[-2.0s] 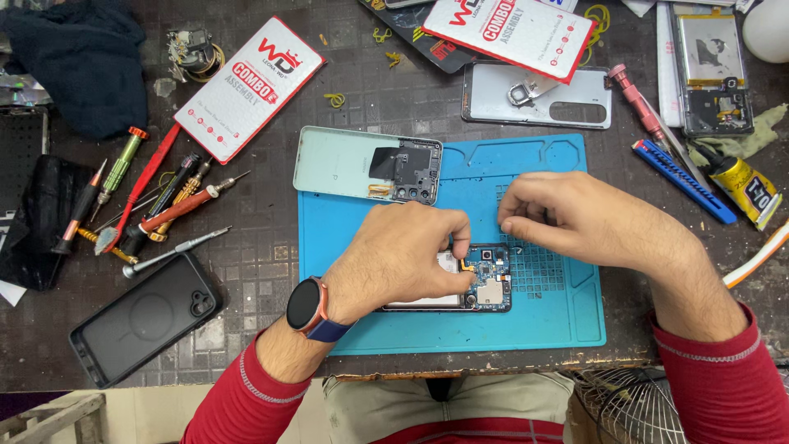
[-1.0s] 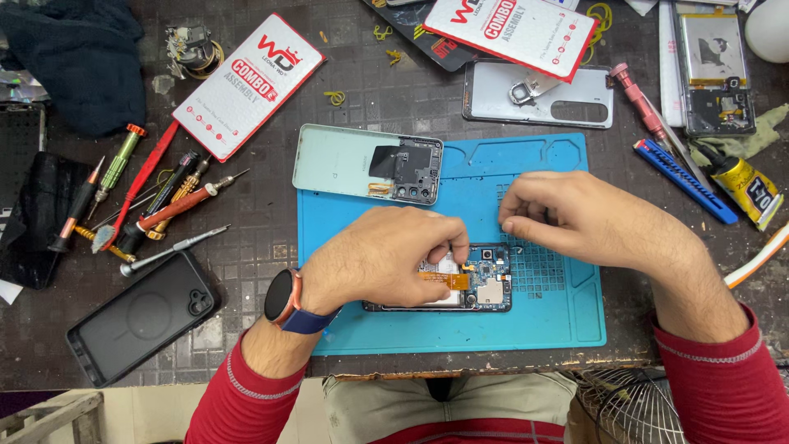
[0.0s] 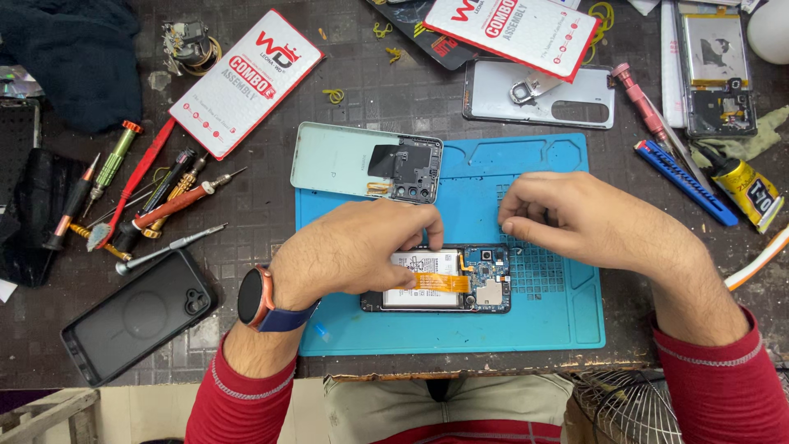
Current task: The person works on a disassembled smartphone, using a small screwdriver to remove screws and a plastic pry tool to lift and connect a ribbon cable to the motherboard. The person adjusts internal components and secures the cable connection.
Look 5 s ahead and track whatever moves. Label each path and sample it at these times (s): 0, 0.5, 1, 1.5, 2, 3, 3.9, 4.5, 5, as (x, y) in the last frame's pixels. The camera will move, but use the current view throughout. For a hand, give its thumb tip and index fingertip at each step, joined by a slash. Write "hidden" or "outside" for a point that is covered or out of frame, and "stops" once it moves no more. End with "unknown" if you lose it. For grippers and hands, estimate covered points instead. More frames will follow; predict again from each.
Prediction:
left hand: (411, 284)/(433, 245) (426, 283)/(462, 287) (428, 278)/(467, 286) (422, 279)/(465, 288) (434, 285)/(465, 281) (471, 293)/(466, 258) (471, 290)/(466, 255) (474, 286)/(461, 263) (472, 292)/(463, 278)

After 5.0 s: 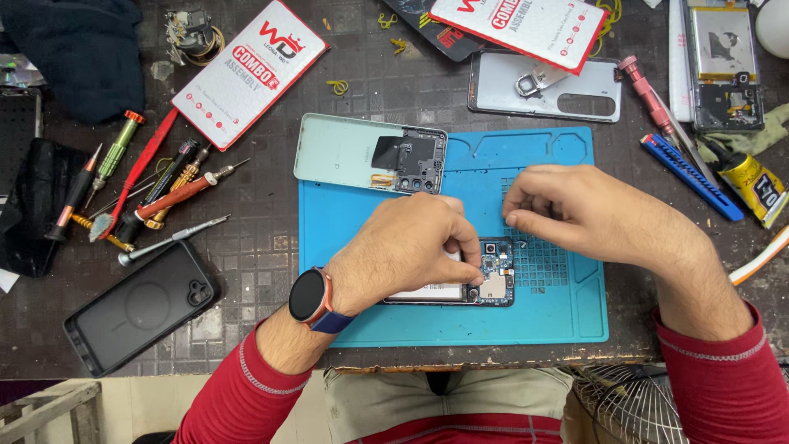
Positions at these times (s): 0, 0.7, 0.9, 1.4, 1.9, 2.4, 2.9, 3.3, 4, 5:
orange ribbon cable: hidden (454, 282) (451, 281) (435, 274) stops
left hand: (475, 286)/(466, 272) (471, 277)/(466, 263) (476, 279)/(470, 253) (408, 289)/(460, 217) (404, 283)/(444, 236) (419, 294)/(455, 274) (424, 289)/(456, 278) stops
right hand: (509, 225)/(509, 210) (515, 223)/(512, 211) (513, 223)/(511, 211) (509, 223)/(507, 209) (505, 222)/(508, 211) (508, 224)/(507, 213) (478, 263)/(472, 209) (475, 276)/(467, 209) stops

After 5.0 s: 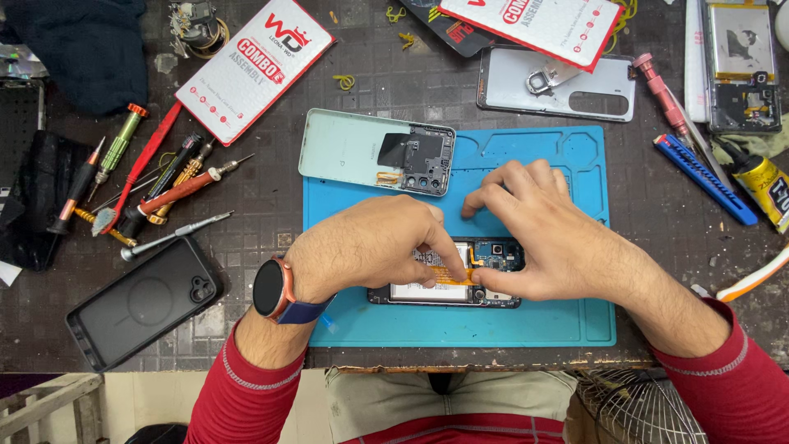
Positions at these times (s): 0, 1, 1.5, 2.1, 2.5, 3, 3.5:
right hand: (478, 279)/(470, 213) (483, 272)/(470, 214) (485, 274)/(466, 217) (485, 276)/(466, 216) (479, 287)/(466, 217) (479, 285)/(466, 220) (474, 287)/(464, 228)

